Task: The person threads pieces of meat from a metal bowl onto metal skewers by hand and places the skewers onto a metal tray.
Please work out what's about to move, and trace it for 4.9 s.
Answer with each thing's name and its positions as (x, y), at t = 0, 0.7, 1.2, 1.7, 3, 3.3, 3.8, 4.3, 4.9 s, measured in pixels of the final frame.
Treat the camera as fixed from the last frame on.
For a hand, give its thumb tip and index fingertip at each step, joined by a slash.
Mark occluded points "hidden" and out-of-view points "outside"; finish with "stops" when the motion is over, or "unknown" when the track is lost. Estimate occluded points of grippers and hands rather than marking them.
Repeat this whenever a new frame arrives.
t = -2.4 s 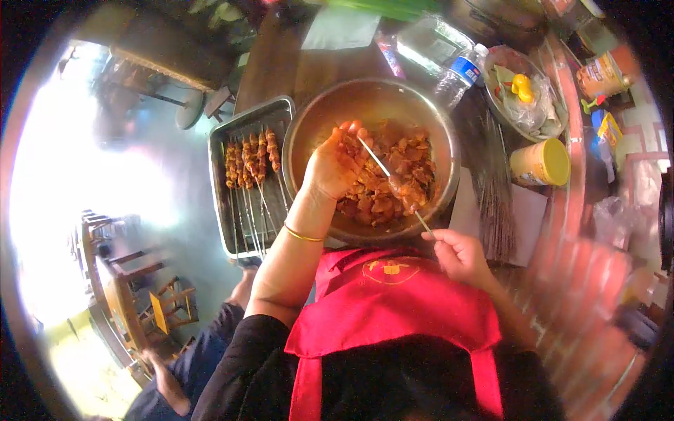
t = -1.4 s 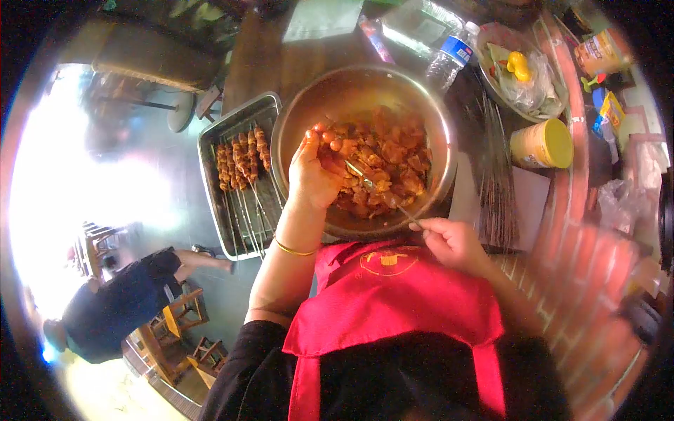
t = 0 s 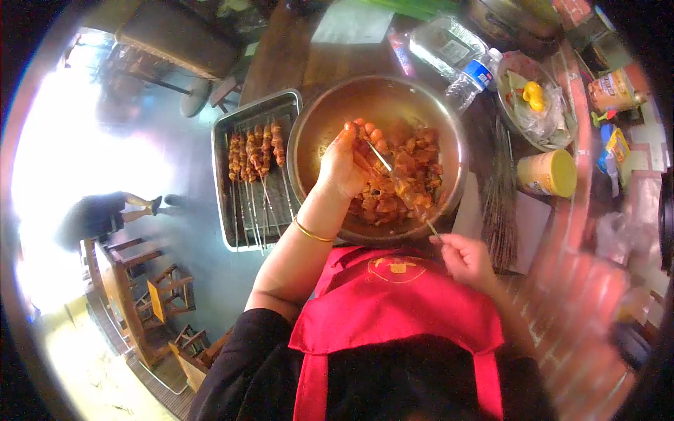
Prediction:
metal skewer: (404, 189) (403, 178) (362, 170) (264, 167) hidden hidden hidden hidden hidden
metal skewer: hidden hidden hidden hidden hidden (511, 257) (447, 178) (425, 190) (413, 199)
piece of marinated meat: hidden hidden hidden hidden hidden hidden (411, 154) (390, 154) (387, 165)
left hand: (350, 124)/(361, 126) (378, 139)/(396, 141) (344, 158)/(378, 149) (329, 165)/(350, 164) (403, 182)/(407, 176) (402, 198)/(405, 187) (412, 166)/(412, 157) (384, 160)/(390, 152) (375, 148)/(388, 148)
right hand: (445, 248)/(435, 242) (439, 239)/(429, 229) (403, 221)/(389, 218) (266, 191)/(272, 175) (540, 209)/(537, 198) (569, 197)/(563, 189) (477, 220)/(468, 205) (449, 236)/(441, 219) (437, 240)/(427, 225)

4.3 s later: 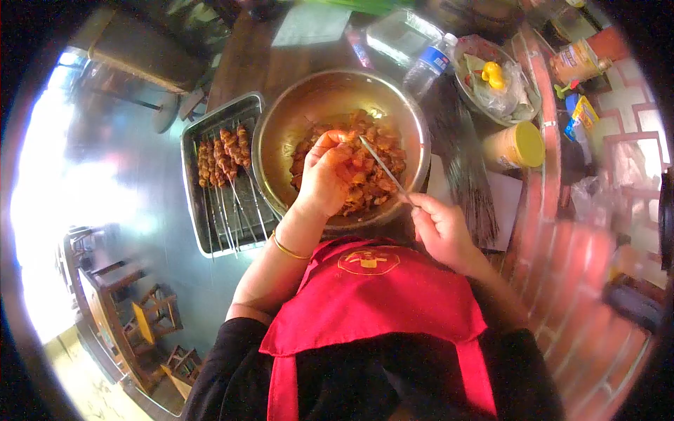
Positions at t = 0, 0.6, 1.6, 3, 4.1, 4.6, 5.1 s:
metal skewer: (385, 169) (375, 181) (395, 157) (367, 179) (379, 154) (361, 174) (414, 157)
piece of marinated meat: (347, 138) (345, 149) (403, 166) (382, 192) (397, 177) (378, 190) (421, 164)
left hand: (341, 144)/(346, 136) (332, 134)/(345, 133) (314, 147)/(312, 136) (326, 133)/(335, 132) (321, 140)/(323, 142) (312, 124)/(320, 125) (397, 174)/(401, 168)
right hand: (415, 213)/(404, 197) (403, 218)/(392, 205) (422, 204)/(410, 195) (405, 226)/(394, 216) (417, 208)/(405, 200) (406, 220)/(393, 213) (431, 193)/(420, 186)

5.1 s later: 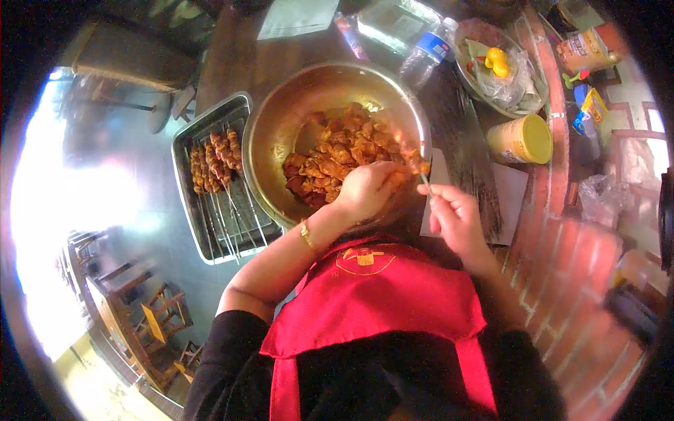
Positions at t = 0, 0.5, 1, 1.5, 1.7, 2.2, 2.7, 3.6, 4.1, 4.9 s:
metal skewer: (414, 160) (415, 169) (367, 177) (371, 182) (371, 183) (318, 177) (194, 181) hidden hidden hidden
piece of marinated meat: (421, 167) (424, 180) (391, 201) (390, 205) (390, 203) hidden hidden hidden hidden hidden
left hand: (396, 177)/(400, 168) (381, 155)/(382, 144) (312, 123)/(319, 114) (310, 120)/(326, 120) (325, 128)/(341, 131) (289, 142)/(307, 138) (275, 174)/(303, 161) (275, 169)/(309, 161) (270, 170)/(304, 159) (366, 202)/(373, 172)
right hand: (433, 199)/(420, 191) (437, 212)/(424, 202) (413, 232)/(401, 222) (413, 235)/(401, 226) (410, 235)/(397, 225) (373, 231)/(362, 221) (202, 198)/(202, 197) outside/(305, 411) (552, 276)/(537, 248) (469, 183)/(473, 173)

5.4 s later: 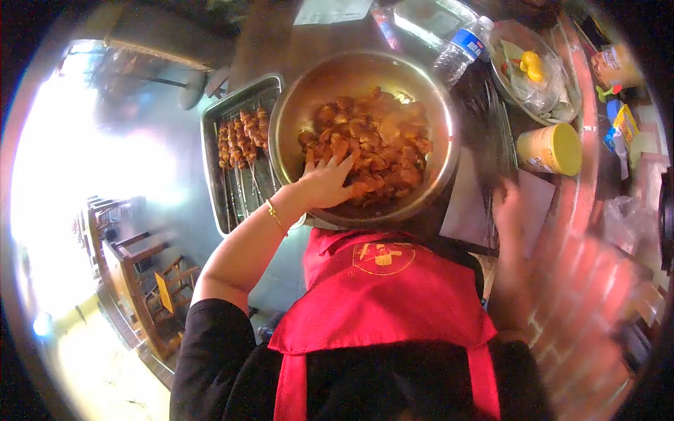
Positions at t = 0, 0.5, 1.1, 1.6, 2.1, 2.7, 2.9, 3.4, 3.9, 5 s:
metal skewer: hidden hidden (384, 181) (387, 181) (383, 182) (406, 159) (407, 160) (388, 166) (386, 171) (379, 175)
piece of marinated meat: hidden hidden (336, 135) (345, 137) (368, 164) (413, 164) (414, 167) (398, 176) (396, 178) (390, 182)
left hand: (362, 189)/(352, 149) (324, 143)/(320, 134) (324, 131)/(340, 127) (334, 126)/(347, 127) (348, 140)/(362, 145) (317, 153)/(325, 145) (310, 170)/(314, 164) (347, 137)/(352, 125) (323, 117)/(337, 114) (315, 114)/(330, 112)
right hand: (500, 187)/(501, 176) (500, 195)/(501, 185) (434, 236)/(422, 223) (430, 231)/(419, 220) (416, 230)/(405, 217) (435, 217)/(426, 206) (437, 221)/(426, 209) (426, 230)/(416, 218) (423, 230)/(413, 217) (419, 228)/(409, 216)

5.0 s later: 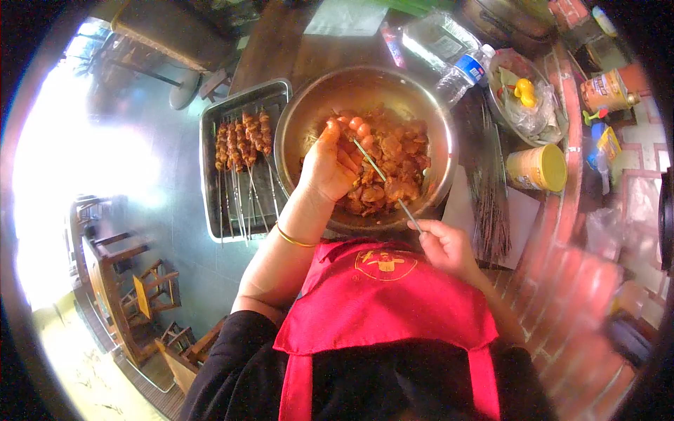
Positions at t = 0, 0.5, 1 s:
metal skewer: (388, 185) (391, 187) (396, 172)
piece of marinated meat: (345, 134) (352, 144) (399, 172)
left hand: (332, 122)/(346, 121) (336, 124)/(350, 127) (397, 171)/(408, 173)
right hand: (424, 236)/(414, 225) (425, 233)/(416, 223) (425, 221)/(416, 213)

